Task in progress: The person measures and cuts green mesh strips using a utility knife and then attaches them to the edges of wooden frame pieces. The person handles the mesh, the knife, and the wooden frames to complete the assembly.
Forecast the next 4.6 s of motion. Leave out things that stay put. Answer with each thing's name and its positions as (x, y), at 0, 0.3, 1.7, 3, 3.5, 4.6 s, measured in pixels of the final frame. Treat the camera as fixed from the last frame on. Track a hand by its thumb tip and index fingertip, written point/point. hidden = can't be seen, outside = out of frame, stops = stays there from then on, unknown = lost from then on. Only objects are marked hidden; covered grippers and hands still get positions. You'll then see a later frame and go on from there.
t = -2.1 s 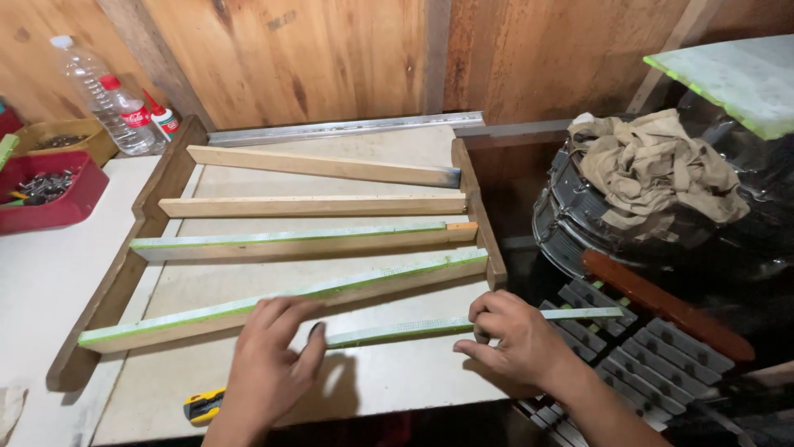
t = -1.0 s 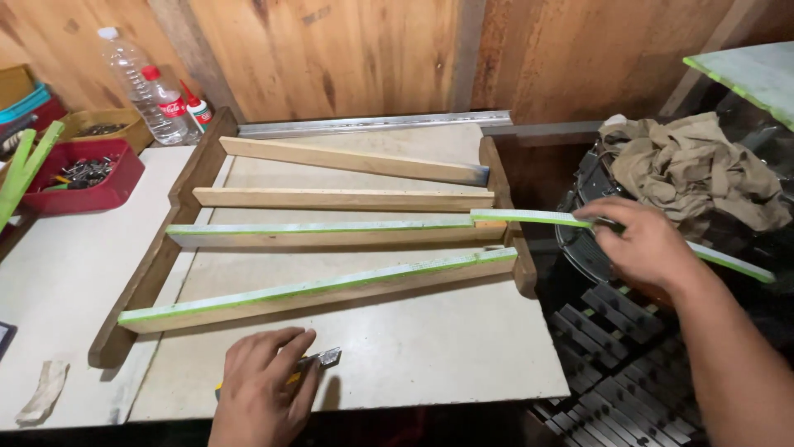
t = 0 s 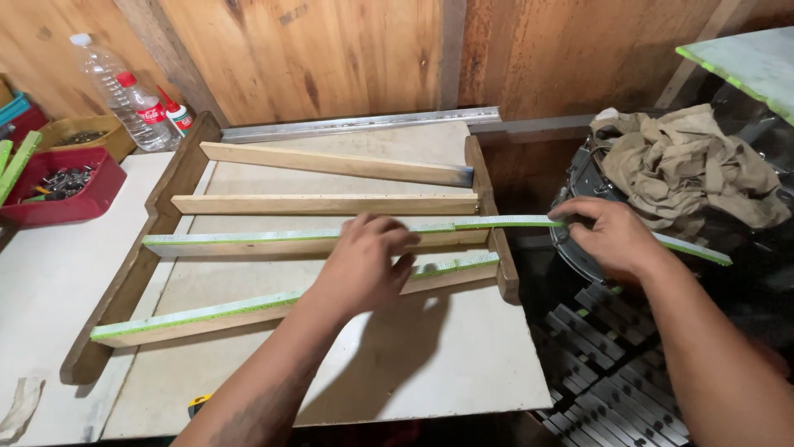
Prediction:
long green and white mesh strip: (593, 226) (598, 218) (562, 223) (579, 258) (570, 405) (536, 438)
yellow utility knife: (201, 405) (201, 405) (201, 405) (269, 375) (262, 390) (395, 415)
left hand: (410, 257)/(418, 241) (446, 230)/(465, 222) (452, 233)/(462, 235) (275, 376)/(281, 327) (260, 413)/(255, 376) outside/(398, 407)
right hand: (578, 228)/(552, 219) (576, 224)/(551, 214) (497, 223)/(493, 209) (526, 265)/(522, 254) (471, 380)/(472, 364) (452, 391)/(455, 376)

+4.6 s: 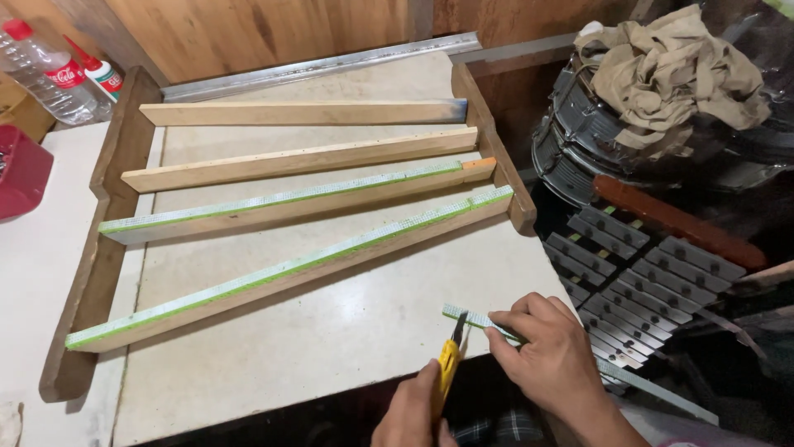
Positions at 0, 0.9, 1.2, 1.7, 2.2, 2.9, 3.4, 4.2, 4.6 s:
long green and white mesh strip: (583, 359) (583, 355) (566, 346) (568, 347) (569, 344) (571, 347) (560, 351) stops
yellow utility knife: (447, 364) (472, 363) (474, 364) (473, 364) (478, 352) (478, 354) (453, 372) (465, 363) (470, 358)
left hand: (441, 420)/(436, 356) (465, 392)/(465, 368) (470, 394)/(470, 372) (471, 389)/(471, 372) (468, 382)/(472, 362) (467, 381)/(471, 363) (444, 397)/(441, 379) (452, 416)/(448, 355) (458, 415)/(461, 361)

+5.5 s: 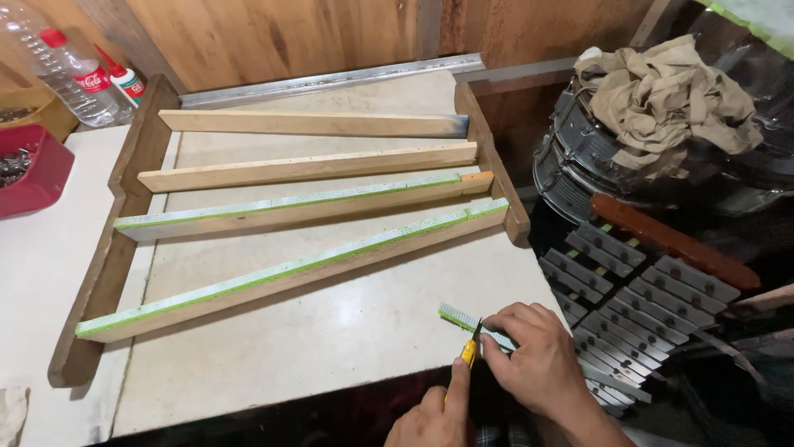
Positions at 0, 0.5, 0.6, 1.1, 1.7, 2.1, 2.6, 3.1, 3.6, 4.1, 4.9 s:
long green and white mesh strip: (552, 356) (532, 318) (538, 327) (536, 327) (539, 325) (540, 327) stops
yellow utility knife: (468, 355) (382, 357) (376, 355) (394, 353) (397, 349) (397, 360) (396, 354) (401, 347) (398, 358) (399, 370) (399, 357)
left hand: (455, 405)/(457, 359) (385, 414)/(374, 360) (380, 413)/(367, 365) (397, 405)/(385, 358) (392, 402)/(392, 355) (384, 407)/(390, 365) (395, 416)/(386, 362) (405, 406)/(393, 355) (389, 404)/(392, 359) (391, 419)/(393, 376) (409, 416)/(390, 362)
right hand: (486, 335)/(485, 326) (423, 320)/(424, 306) (415, 322)/(414, 309) (415, 321)/(414, 307) (417, 317)/(416, 308) (416, 318)/(416, 311) (416, 321)/(417, 310) stops

